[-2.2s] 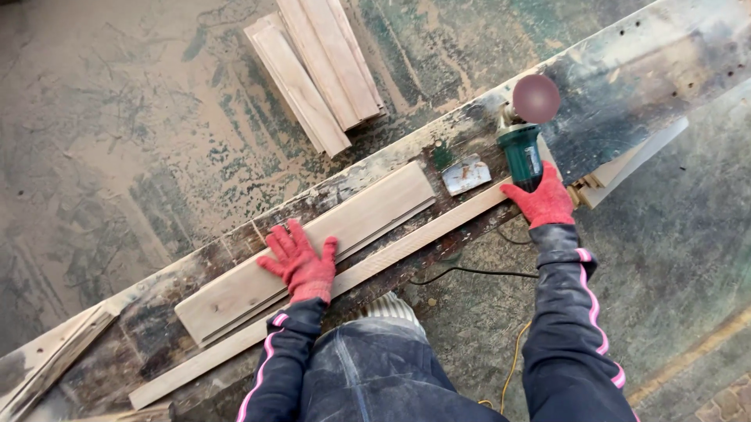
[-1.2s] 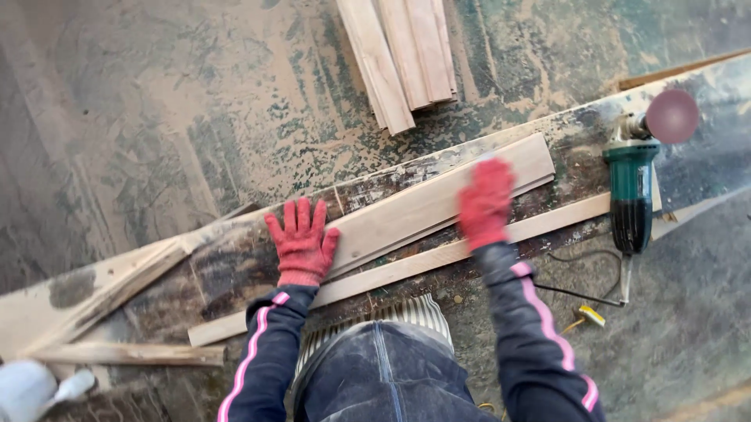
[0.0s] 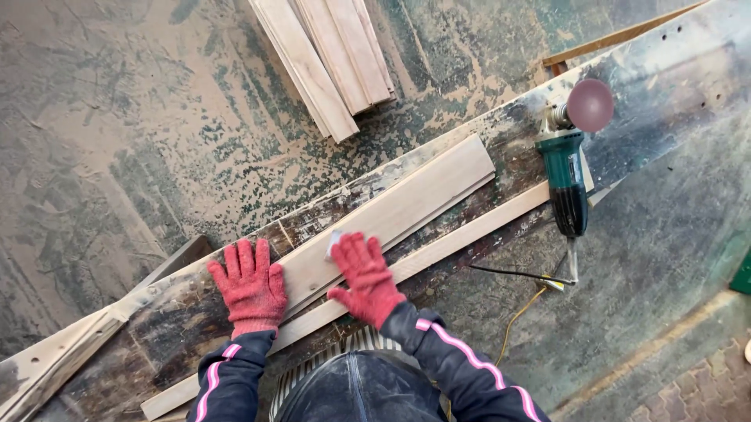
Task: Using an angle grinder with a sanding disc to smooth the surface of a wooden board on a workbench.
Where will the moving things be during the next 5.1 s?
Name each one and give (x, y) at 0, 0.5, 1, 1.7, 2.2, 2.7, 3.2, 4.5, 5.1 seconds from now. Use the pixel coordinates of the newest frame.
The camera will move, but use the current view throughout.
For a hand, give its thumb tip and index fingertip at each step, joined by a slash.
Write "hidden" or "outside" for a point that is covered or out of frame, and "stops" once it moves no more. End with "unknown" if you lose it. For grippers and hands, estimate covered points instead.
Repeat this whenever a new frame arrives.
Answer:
small piece of sandpaper: (339, 244) (400, 183) (485, 155) (474, 171) (495, 160) (488, 156) (387, 194) (473, 166) (444, 171)
right hand: (338, 275)/(343, 231) (389, 211)/(408, 173) (449, 173)/(479, 154) (452, 183)/(476, 166) (461, 180)/(489, 162) (461, 174)/(486, 158) (406, 204)/(399, 188) (447, 178)/(475, 163) (405, 195)/(438, 172)

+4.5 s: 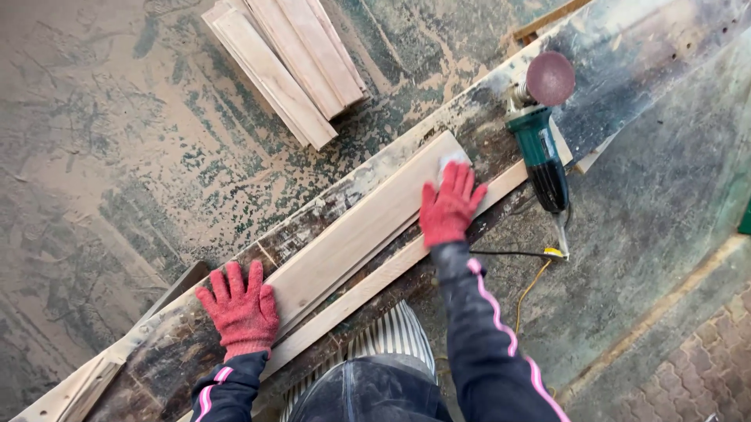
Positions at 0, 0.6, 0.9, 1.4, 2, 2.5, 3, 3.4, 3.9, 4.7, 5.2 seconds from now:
small piece of sandpaper: (453, 165) (424, 175) (308, 249) (273, 283) (277, 284) (260, 298) (315, 291) (338, 255) (411, 201) (469, 192) (467, 206)
left hand: (270, 286)/(256, 263) (267, 280)/(251, 257) (240, 278)/(214, 264) (243, 281)/(222, 271) (274, 338)/(266, 315) (272, 345)/(265, 315) (269, 337)/(266, 311) (268, 336)/(266, 311) (262, 342)/(259, 319) (372, 285)/(343, 253) (374, 282)/(348, 250)
right hand: (428, 180)/(455, 162) (387, 203)/(417, 176) (320, 274)/(316, 241) (289, 304)/(282, 270) (296, 300)/(279, 278) (278, 318)/(264, 292) (325, 311)/(318, 285) (348, 283)/(335, 259) (406, 222)/(411, 207) (446, 215)/(461, 194) (459, 209)/(467, 204)

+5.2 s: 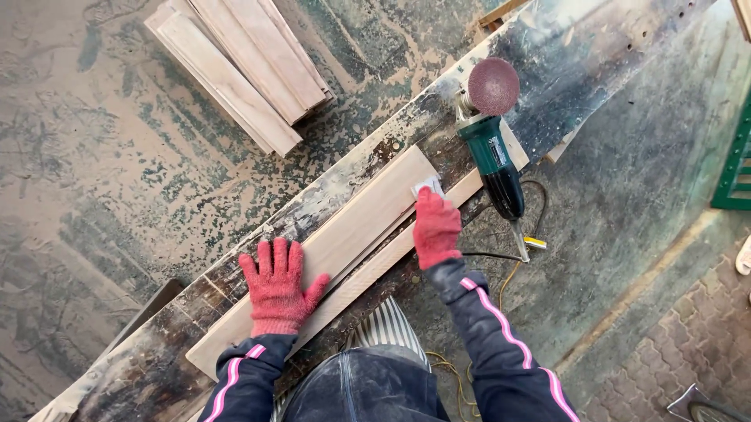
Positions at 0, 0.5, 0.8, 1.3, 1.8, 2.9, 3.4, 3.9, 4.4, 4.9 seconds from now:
small piece of sandpaper: (428, 189) (429, 187) (426, 188) (436, 179) (386, 219) (362, 227) (441, 252) (483, 274) (450, 245) (316, 223)
pale grooved wooden board: (318, 258) (318, 258) (318, 258) (318, 258) (318, 258) (307, 258) (294, 208) (278, 272) (320, 230) (320, 230)
left hand: (327, 273)/(297, 242) (325, 274)/(294, 244) (324, 274)/(293, 244) (324, 277)/(293, 246) (322, 279)/(290, 247) (318, 284)/(281, 248) (287, 263)/(262, 247) (276, 292)/(279, 289) (337, 272)/(339, 269) (211, 287)/(189, 269)
right hand: (420, 192)/(428, 187) (421, 191)/(427, 183) (418, 192)/(427, 181) (418, 191)/(428, 179) (381, 227)/(386, 213) (354, 251)/(348, 231) (441, 258)/(446, 249) (491, 275)/(487, 281) (454, 249)/(458, 242) (301, 261)/(308, 225)

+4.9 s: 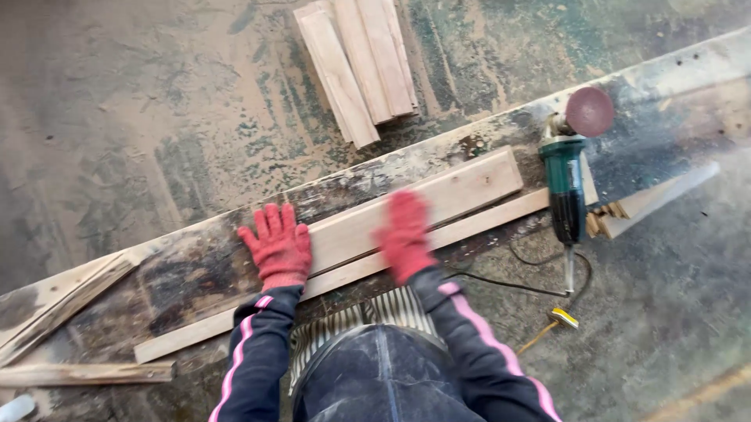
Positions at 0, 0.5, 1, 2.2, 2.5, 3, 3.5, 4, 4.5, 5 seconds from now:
small piece of sandpaper: (405, 199) (476, 163) (476, 171) (517, 138) (505, 160) (480, 174) (515, 157) (480, 188) (455, 182) (377, 209)
left hand: (303, 226)/(286, 207) (307, 224)/(287, 206) (311, 221)/(290, 204) (308, 215)/(278, 203) (308, 215)/(276, 203) (306, 220)/(275, 206) (307, 219)/(276, 206) (311, 220)/(280, 206) (304, 225)/(273, 210) (299, 224)/(270, 204)
right hand: (381, 229)/(397, 199) (438, 187)/(464, 161) (442, 192)/(474, 170) (464, 163)/(497, 142) (461, 181)/(496, 160) (445, 187)/(485, 170) (467, 174)/(510, 159) (441, 201)/(482, 181) (434, 209)/(458, 177) (375, 244)/(382, 205)

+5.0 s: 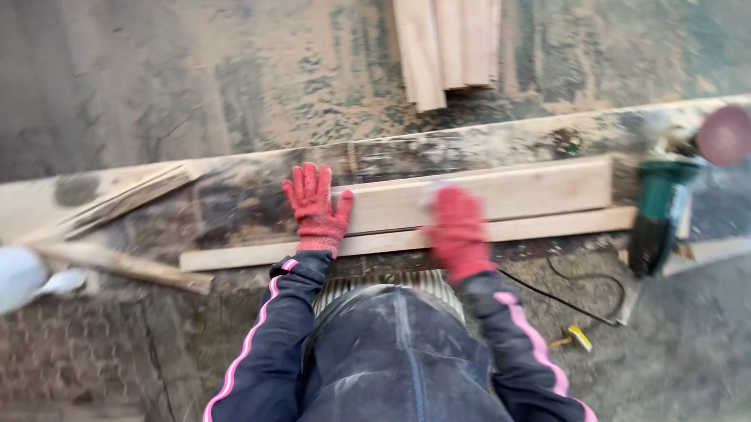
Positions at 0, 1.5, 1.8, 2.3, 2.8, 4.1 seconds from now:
small piece of sandpaper: (435, 195) (322, 190) (359, 187) (334, 215) (325, 213) (497, 176)
left hand: (351, 194)/(327, 167) (338, 224)/(293, 182) (334, 222)/(291, 186) (321, 221)/(309, 197) (317, 215)/(315, 195) (403, 232)/(384, 191)
right hand: (425, 231)/(442, 191) (328, 226)/(322, 196) (360, 227)/(349, 197) (350, 248)/(340, 217) (335, 245)/(329, 214) (485, 196)/(494, 176)

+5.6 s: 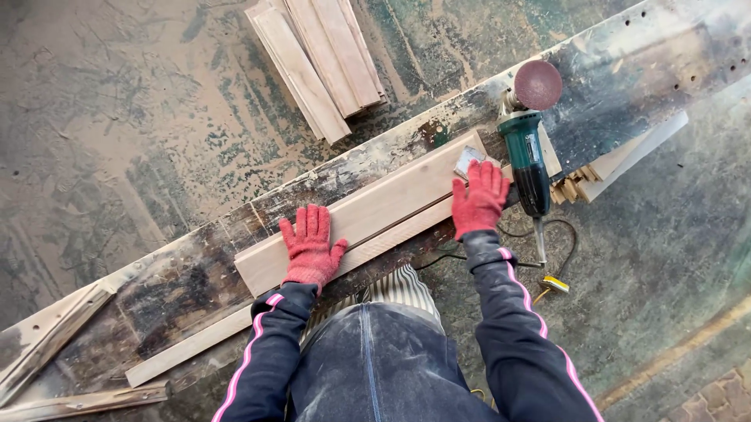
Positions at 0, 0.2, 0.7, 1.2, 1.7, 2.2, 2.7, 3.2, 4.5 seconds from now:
small piece of sandpaper: (473, 164) (353, 233) (443, 209) (489, 207) stops
pale grooved wooden board: (365, 211) (365, 211) (383, 227) (341, 258) (714, 285) (713, 362) (685, 281) (684, 115) (658, 109)
left hand: (343, 246)/(324, 212) (328, 246)/(327, 213) (330, 253)/(322, 228) (276, 294)/(273, 274) (603, 359)/(605, 340) (668, 376)/(656, 369) (603, 281)/(596, 279) (556, 229)/(543, 226) (541, 254)/(528, 256)
right hand: (449, 184)/(467, 167) (363, 250)/(365, 219) (423, 223)/(443, 203) (418, 263)/(440, 239) (536, 341)/(530, 330) outside/(619, 418) (643, 333)/(636, 317) (632, 175)/(631, 167) (693, 123)/(682, 114)

